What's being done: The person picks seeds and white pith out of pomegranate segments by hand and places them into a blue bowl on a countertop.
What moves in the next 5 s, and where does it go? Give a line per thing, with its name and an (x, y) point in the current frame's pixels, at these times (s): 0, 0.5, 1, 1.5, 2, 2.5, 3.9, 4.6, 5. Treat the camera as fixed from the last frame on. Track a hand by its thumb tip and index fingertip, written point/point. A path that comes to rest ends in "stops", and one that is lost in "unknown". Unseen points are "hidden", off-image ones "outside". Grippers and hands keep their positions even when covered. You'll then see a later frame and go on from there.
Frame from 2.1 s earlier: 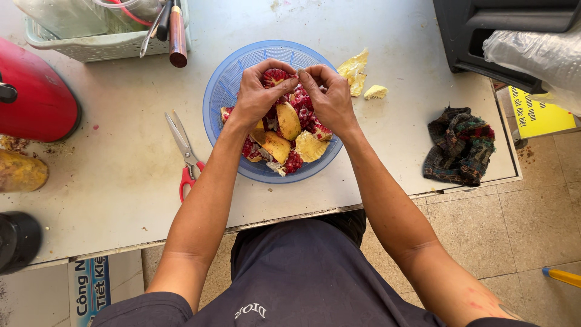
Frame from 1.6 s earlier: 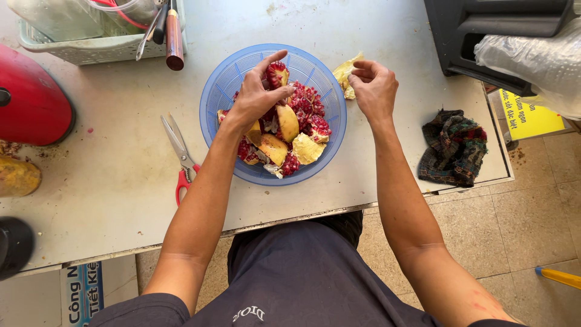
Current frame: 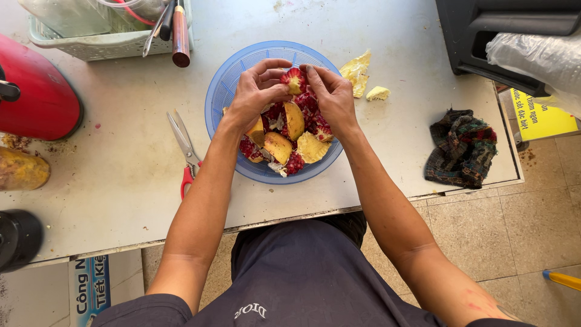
left hand: (288, 86)/(290, 65) (292, 78)/(291, 66) (281, 75)/(286, 64) (281, 74)/(289, 68) (283, 77)/(290, 67) (279, 75)/(289, 66) (279, 68)/(289, 63) (288, 78)/(292, 63) (290, 82)/(293, 64)
right hand: (309, 71)/(300, 66) (300, 74)/(299, 63) (310, 71)/(302, 63) (293, 72)/(291, 61) (309, 65)/(297, 62) (304, 70)/(300, 68) stops

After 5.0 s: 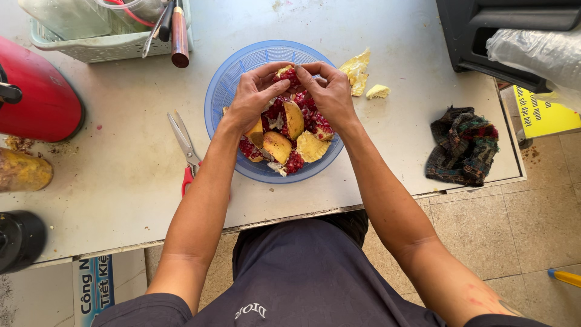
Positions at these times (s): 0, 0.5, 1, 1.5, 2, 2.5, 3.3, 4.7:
left hand: (287, 83)/(290, 64) (288, 84)/(290, 65) (280, 80)/(284, 66) (290, 87)/(286, 60) (292, 90)/(289, 67) (289, 87)/(287, 61) (288, 87)/(287, 58) (281, 75)/(274, 68)

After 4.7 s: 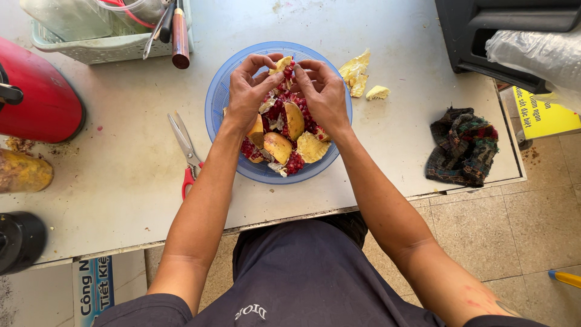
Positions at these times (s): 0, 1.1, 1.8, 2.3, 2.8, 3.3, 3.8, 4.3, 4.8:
pomegranate segment: (283, 68) (280, 76) (283, 77) (283, 79) (274, 76) (281, 73) (284, 72) (283, 76) (283, 80)
left hand: (281, 75)/(274, 68) (274, 76)/(280, 66) (279, 77)/(284, 69) (278, 78)/(284, 69) (263, 69)/(269, 63) (273, 69)/(276, 65) (287, 76)/(282, 69) (285, 81)/(280, 76) (283, 83)/(278, 77)

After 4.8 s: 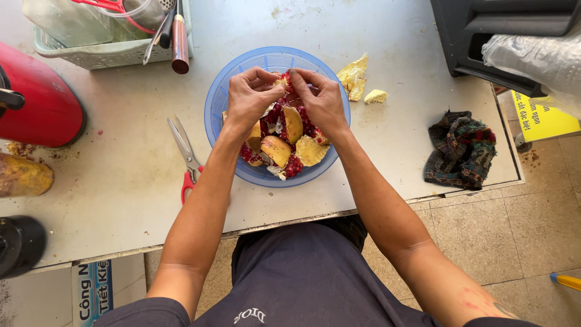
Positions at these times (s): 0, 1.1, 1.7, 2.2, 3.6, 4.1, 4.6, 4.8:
left hand: (283, 85)/(279, 79) (287, 93)/(284, 66) (287, 91)/(282, 64) (282, 87)/(279, 62) (280, 78)/(287, 73) (278, 80)/(284, 81) stops
right hand: (293, 76)/(287, 71) (300, 71)/(293, 61) (297, 73)/(293, 68) (302, 77)/(294, 67) (309, 75)/(307, 64) (288, 75)/(286, 67) (289, 75)/(288, 67) (303, 68)/(293, 65)

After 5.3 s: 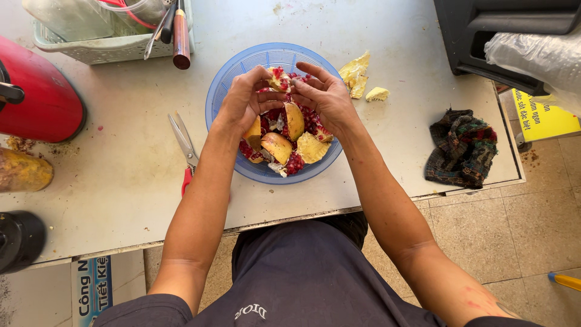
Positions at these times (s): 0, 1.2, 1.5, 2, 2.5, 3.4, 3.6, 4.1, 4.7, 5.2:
pomegranate segment: (279, 79) (278, 80) (278, 81) (286, 79) (291, 81) (288, 83) (289, 82) (285, 78) (281, 76) (277, 71)
left hand: (266, 72)/(277, 77) (261, 70)/(273, 77) (264, 76)/(277, 68) (288, 85)/(287, 62) (297, 91)/(291, 75) (286, 92)/(292, 68) (286, 90)/(290, 66) (286, 86)/(289, 65) (282, 86)/(284, 63) (278, 78)/(277, 58)
right hand: (300, 81)/(299, 65) (302, 75)/(297, 66) (347, 58)/(349, 56) (351, 73)/(353, 62) (296, 70)/(293, 71) (297, 71)/(293, 77) (301, 71)/(294, 77) (296, 80)/(292, 76) (301, 76)/(294, 72) (300, 76)/(294, 69)

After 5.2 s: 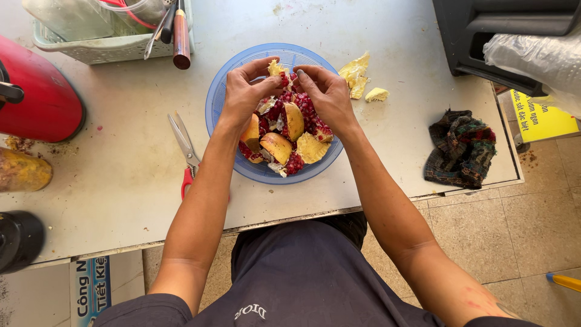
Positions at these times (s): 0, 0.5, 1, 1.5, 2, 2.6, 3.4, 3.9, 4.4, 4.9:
pomegranate segment: (277, 71) (283, 72) (284, 74) (286, 75) (286, 78) (284, 85) (279, 89) (280, 90) (285, 85) (300, 83)
left hand: (278, 78)/(277, 58) (287, 80)/(286, 66) (284, 82)/(278, 62) (283, 83)/(282, 62) (286, 75)/(288, 70) (285, 78)/(288, 76) (280, 80)/(283, 79) (279, 82)/(282, 82) (282, 81)/(286, 75) (288, 76)/(293, 74)
right hand: (301, 75)/(295, 69) (296, 73)/(294, 70) (306, 66)/(293, 71) (302, 71)/(293, 69) (296, 77)/(295, 72) (298, 69)/(293, 77) (291, 82)/(291, 78) (293, 82)/(288, 80) (294, 87)/(292, 73) (315, 71)/(308, 70)

